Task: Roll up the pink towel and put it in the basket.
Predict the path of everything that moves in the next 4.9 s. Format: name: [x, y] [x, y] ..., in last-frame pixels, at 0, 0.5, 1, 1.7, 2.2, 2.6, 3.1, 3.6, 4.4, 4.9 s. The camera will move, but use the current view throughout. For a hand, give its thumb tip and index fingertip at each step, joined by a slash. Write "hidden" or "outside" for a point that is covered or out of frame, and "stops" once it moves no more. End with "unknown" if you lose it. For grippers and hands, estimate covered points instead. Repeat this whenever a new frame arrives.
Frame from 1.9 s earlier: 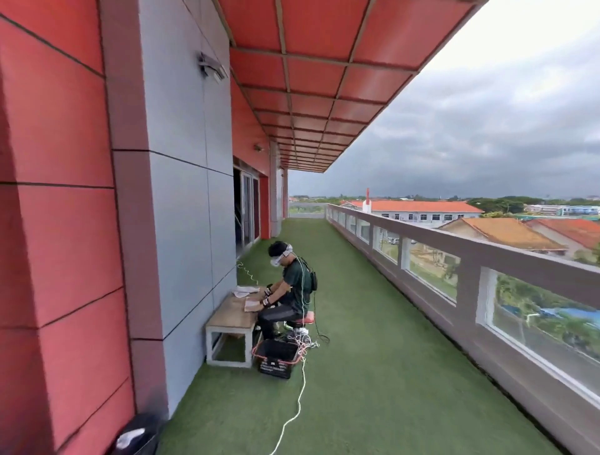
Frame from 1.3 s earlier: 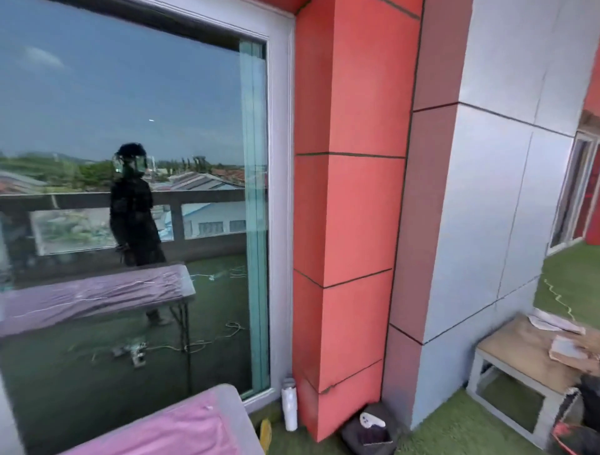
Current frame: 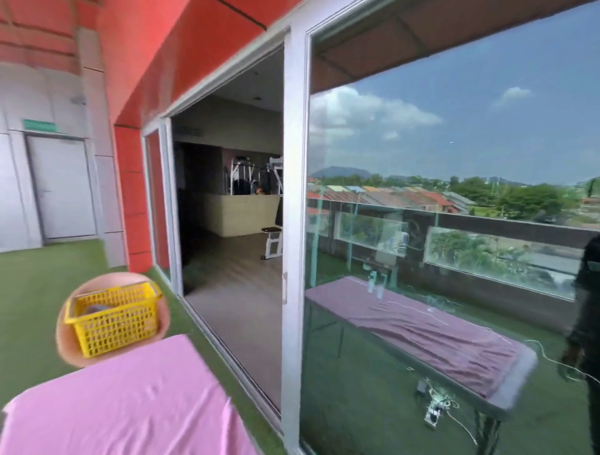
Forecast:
pink towel: [127, 408] [127, 408] [127, 408] outside outside outside outside outside outside outside

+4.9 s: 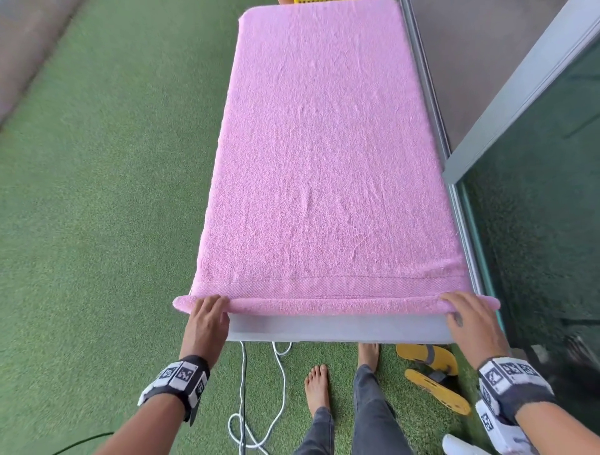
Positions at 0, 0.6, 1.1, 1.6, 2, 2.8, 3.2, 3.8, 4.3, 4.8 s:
pink towel: [328, 150] [327, 151] [327, 151] [328, 147] [326, 148] [329, 171] [332, 170] [327, 168] [330, 163] [330, 174]
left hand: [221, 314]/[225, 303] [228, 312]/[231, 298] [218, 310]/[227, 293] [223, 284]/[227, 272] [228, 294]/[235, 275] [213, 325]/[226, 302] [237, 344]/[241, 318] [234, 331]/[236, 298] [223, 306]/[234, 282] [238, 314]/[239, 289]
right hand: [453, 320]/[444, 302] [446, 317]/[437, 301] [440, 307]/[434, 298] [444, 289]/[436, 280] [433, 292]/[428, 263] [446, 315]/[436, 293] [435, 343]/[426, 319] [431, 330]/[423, 304] [430, 300]/[424, 278] [423, 314]/[418, 281]

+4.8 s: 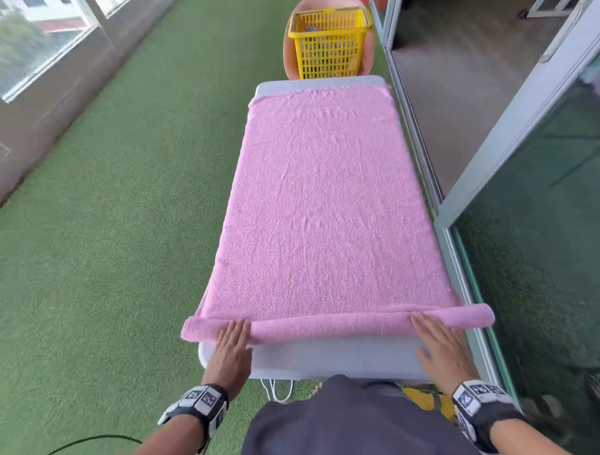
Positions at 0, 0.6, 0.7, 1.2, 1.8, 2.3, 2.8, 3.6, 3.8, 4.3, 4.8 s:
pink towel: [330, 220] [330, 231] [329, 236] [332, 236] [329, 233] [329, 232] [328, 237] [330, 251] [331, 253] [331, 265] [332, 273]
left hand: [243, 349]/[245, 325] [243, 369]/[247, 342] [244, 354]/[246, 342] [248, 344]/[250, 338] [238, 332]/[245, 307] [250, 323]/[247, 301] [255, 314]/[249, 290] [246, 304]/[248, 287] [260, 345]/[250, 307] [254, 346]/[252, 319] [255, 351]/[256, 329]
right hand: [419, 352]/[413, 320] [427, 362]/[414, 338] [425, 348]/[415, 333] [429, 343]/[421, 333] [416, 321]/[417, 296] [413, 323]/[413, 295] [409, 321]/[409, 293] [418, 319]/[412, 314] [408, 340]/[409, 304] [416, 344]/[408, 317] [414, 346]/[407, 323]

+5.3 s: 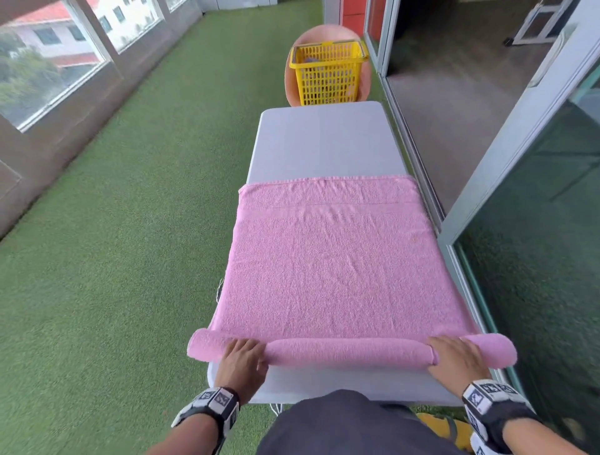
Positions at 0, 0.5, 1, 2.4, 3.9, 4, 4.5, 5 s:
pink towel: [342, 300] [343, 304] [344, 306] [343, 322] [347, 308] [347, 296] [345, 272] [334, 271]
left hand: [266, 367]/[265, 357] [272, 351]/[268, 350] [274, 343]/[267, 343] [273, 344]/[270, 334] [275, 311]/[271, 297] [275, 298]/[266, 280] [285, 284]/[279, 260] [298, 308]/[278, 311]
right hand: [429, 365]/[422, 355] [424, 360]/[414, 336] [424, 349]/[420, 331] [427, 346]/[418, 335] [415, 311]/[409, 298] [409, 290]/[406, 276] [389, 273]/[387, 251] [379, 314]/[396, 290]

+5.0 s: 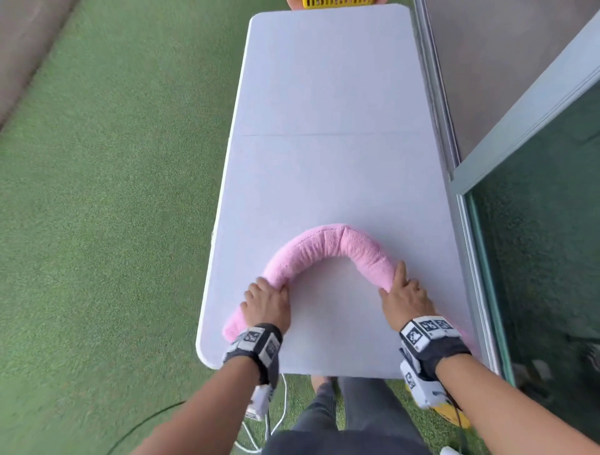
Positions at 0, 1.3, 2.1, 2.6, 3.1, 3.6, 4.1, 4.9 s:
pink towel: [333, 244] [342, 307] hidden hidden hidden hidden hidden hidden
left hand: [289, 285]/[268, 285] [258, 452]/[269, 435] unknown
right hand: [379, 293]/[401, 268] [329, 328]/[354, 284] unknown

